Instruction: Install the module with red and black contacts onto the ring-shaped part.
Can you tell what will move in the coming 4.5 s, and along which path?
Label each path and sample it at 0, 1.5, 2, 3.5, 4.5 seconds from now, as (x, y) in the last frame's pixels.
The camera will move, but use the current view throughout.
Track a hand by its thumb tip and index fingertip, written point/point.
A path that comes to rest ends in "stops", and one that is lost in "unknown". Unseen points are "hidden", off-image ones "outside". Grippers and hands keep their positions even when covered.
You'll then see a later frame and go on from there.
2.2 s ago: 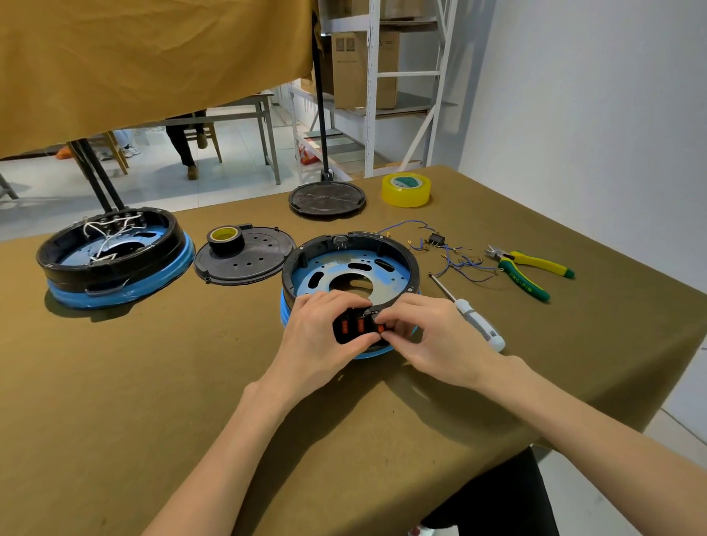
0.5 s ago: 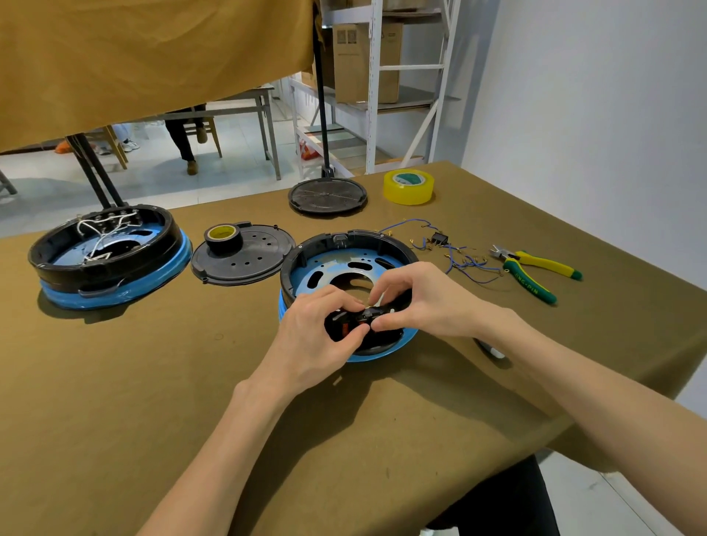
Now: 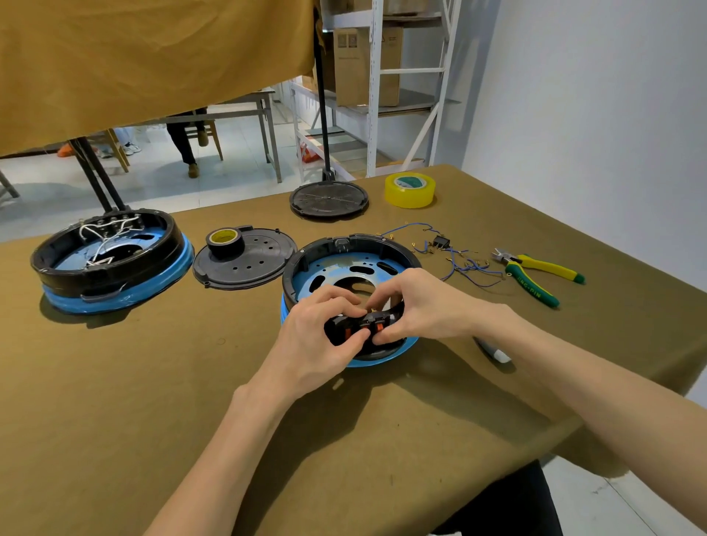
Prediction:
left hand: (366, 332)/(363, 317) (366, 328)/(363, 311) (349, 332)/(350, 309) (363, 328)/(353, 313) (398, 306)/(382, 296)
right hand: (371, 334)/(361, 309) (374, 321)/(368, 313) (359, 331)/(366, 315) (377, 324)/(373, 311) (442, 232)/(433, 235)

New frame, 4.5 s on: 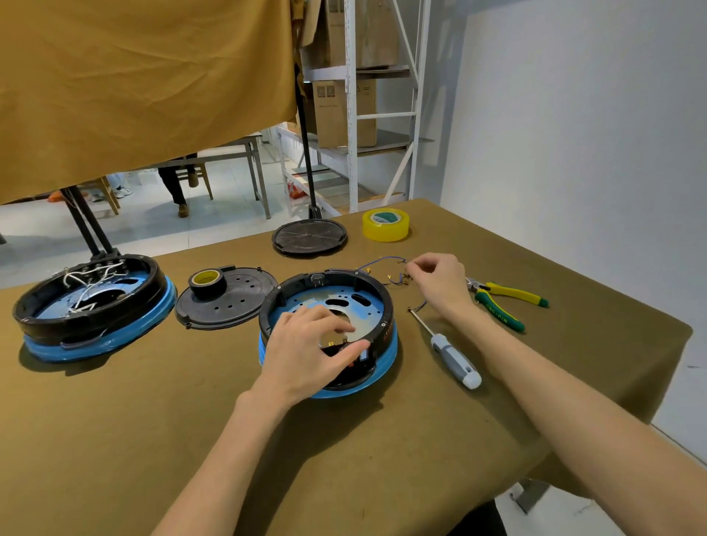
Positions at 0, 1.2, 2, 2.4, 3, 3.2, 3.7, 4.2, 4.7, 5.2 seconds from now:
red and black contact module: hidden (368, 330) (361, 341) (364, 341) (365, 342) (362, 351) (362, 351) (371, 349) (368, 353) (368, 348)
left hand: (365, 339)/(353, 330) (356, 333)/(359, 321) (350, 326)/(361, 320) (353, 335)/(361, 328) (373, 353)/(361, 333) (377, 363)/(366, 341) (372, 365)/(350, 333) (381, 360)/(351, 335) (378, 361)/(350, 334) (378, 355)/(348, 335)
right hand: (410, 265)/(402, 269) (376, 335)/(366, 318) (360, 353)/(351, 318) (368, 354)/(367, 326) (373, 340)/(362, 334) (369, 349)/(362, 346) (371, 356)/(361, 341) (379, 351)/(367, 339) (375, 350)/(363, 342) (376, 345)/(367, 339)

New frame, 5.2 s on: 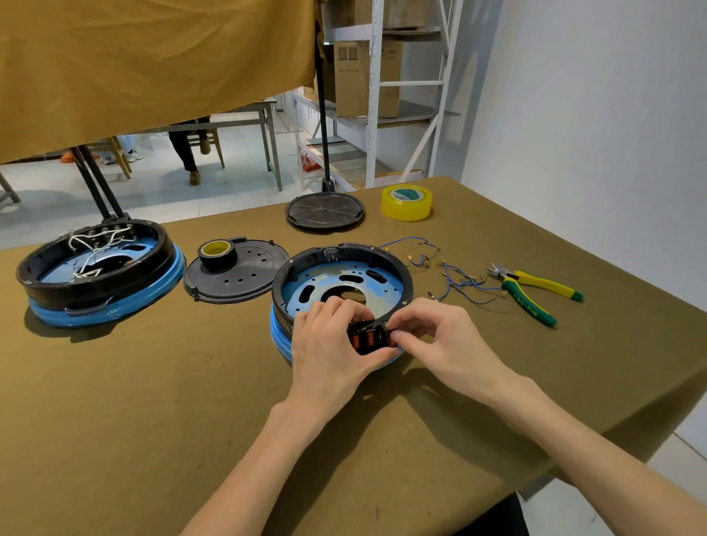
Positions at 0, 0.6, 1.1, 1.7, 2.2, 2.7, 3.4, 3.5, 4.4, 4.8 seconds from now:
black and blue ring-shaped base: (342, 297) (342, 298) (342, 297) (342, 302) (344, 305) (347, 310) (349, 310) (350, 308) (349, 305) (350, 301)
red and black contact module: (390, 336) (388, 336) (386, 329) (384, 327) hidden hidden hidden hidden (378, 332) (375, 329)
left hand: (399, 344)/(367, 320) (393, 342)/(369, 318) (381, 337)/(367, 317) (357, 332)/(342, 315) (363, 332)/(348, 311) (368, 334)/(351, 311) (362, 335)/(354, 310) (363, 335)/(357, 309) (347, 347)/(348, 308) (343, 338)/(334, 303)
right hand: (397, 333)/(388, 326) (391, 338)/(382, 329) (384, 331)/(376, 316) (381, 334)/(388, 318) (382, 330)/(386, 314) (380, 333)/(372, 332) (369, 344)/(376, 338) (369, 341)/(374, 335) (365, 343)/(386, 331) (357, 340)/(388, 328)

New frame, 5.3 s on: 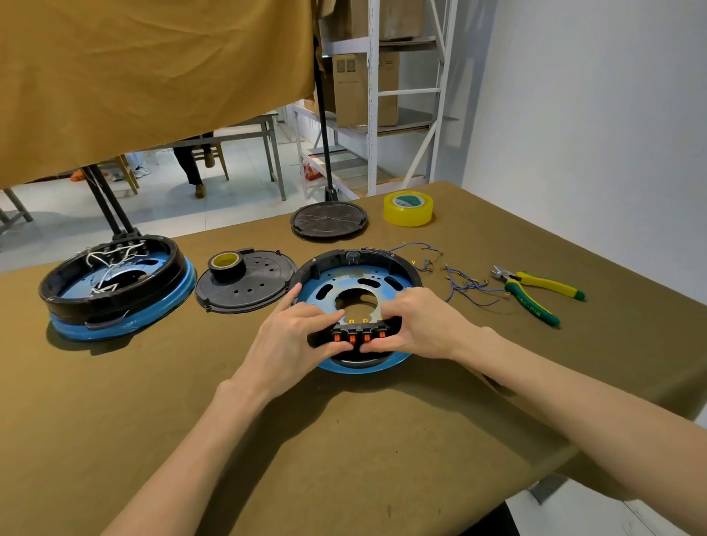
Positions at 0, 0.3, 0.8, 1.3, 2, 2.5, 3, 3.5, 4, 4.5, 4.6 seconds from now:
black and blue ring-shaped base: (357, 305) (356, 309) (354, 308) (368, 305) (361, 321) (356, 342) stops
left hand: (347, 342)/(342, 309) (353, 346)/(341, 318) (356, 346)/(341, 317) (346, 338)/(316, 287) (304, 309)/(284, 301) (294, 306)/(283, 288) (293, 310)/(285, 297) (292, 316)/(271, 294) (301, 316)/(279, 285) (297, 319)/(278, 298) (299, 319)/(283, 296)
right hand: (360, 343)/(392, 334) (362, 352)/(395, 333) (366, 352)/(395, 333) (354, 350)/(384, 340) (377, 291)/(390, 263) (395, 288)/(402, 274) (394, 294)/(400, 276) (383, 299)/(399, 275) (381, 305)/(400, 273) stops

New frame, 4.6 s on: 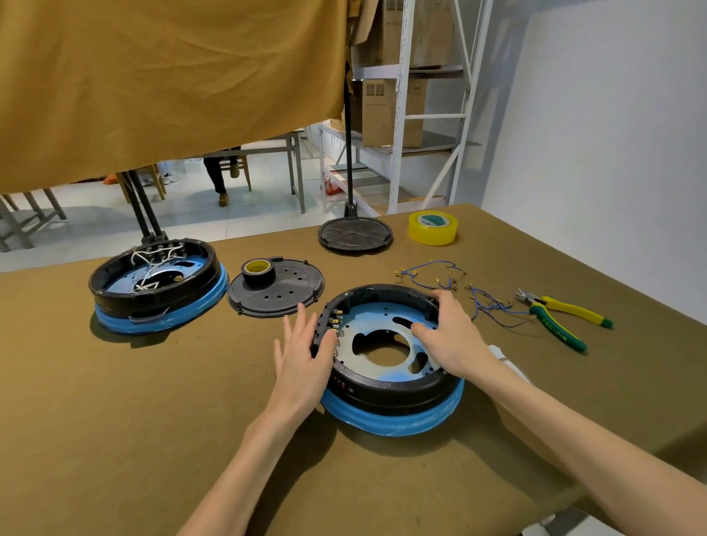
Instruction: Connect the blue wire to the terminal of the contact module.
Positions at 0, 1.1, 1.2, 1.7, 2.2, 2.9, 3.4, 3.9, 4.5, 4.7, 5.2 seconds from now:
left hand: (332, 326)/(316, 303) (327, 318)/(321, 299) (323, 322)/(323, 303) (322, 322)/(321, 302) (316, 323)/(324, 309) (316, 326)/(321, 318) (315, 321)/(320, 323) (321, 332)/(321, 325) (322, 335)/(325, 333) (320, 336)/(324, 335) (340, 320)/(329, 295)
right hand: (410, 322)/(428, 291) (366, 312)/(368, 299) (344, 319)/(346, 307) (336, 313)/(334, 313) (336, 320)/(336, 318) (332, 331)/(333, 330) (332, 326)/(330, 324) (331, 338)/(328, 337) (333, 339)/(328, 338) (334, 338)/(331, 337) (410, 269)/(405, 269)

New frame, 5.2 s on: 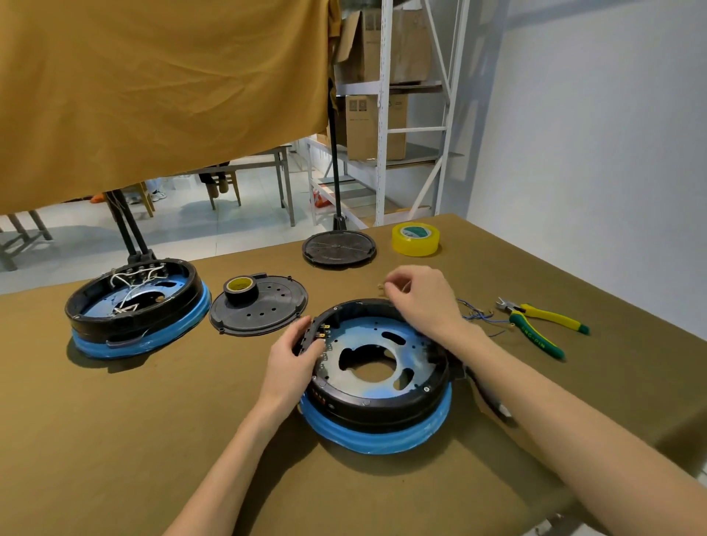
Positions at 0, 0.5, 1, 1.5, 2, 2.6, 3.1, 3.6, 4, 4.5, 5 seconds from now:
blue wires with brass terminals: (398, 276) (389, 276) (369, 279) (335, 336) (334, 332) (345, 372) (342, 368) (343, 367) (338, 352) (334, 350) (303, 321)
left hand: (319, 337)/(309, 312) (315, 327)/(315, 307) (311, 333)/(312, 309) (325, 318)/(327, 308) (304, 294)/(304, 283) (331, 324)/(334, 315) (323, 313)/(323, 306) (321, 307)/(326, 307) (293, 298)/(299, 295) (289, 297)/(294, 294) (280, 293)/(286, 294)
right hand: (388, 283)/(383, 284) (390, 276)/(393, 284) (372, 259)/(368, 271) (337, 344)/(339, 343) (361, 297)/(355, 297) (358, 274)/(357, 282) (338, 296)/(337, 300) (330, 302)/(332, 308) (396, 265)/(389, 286) (384, 295)/(376, 282) (411, 285)/(417, 262)

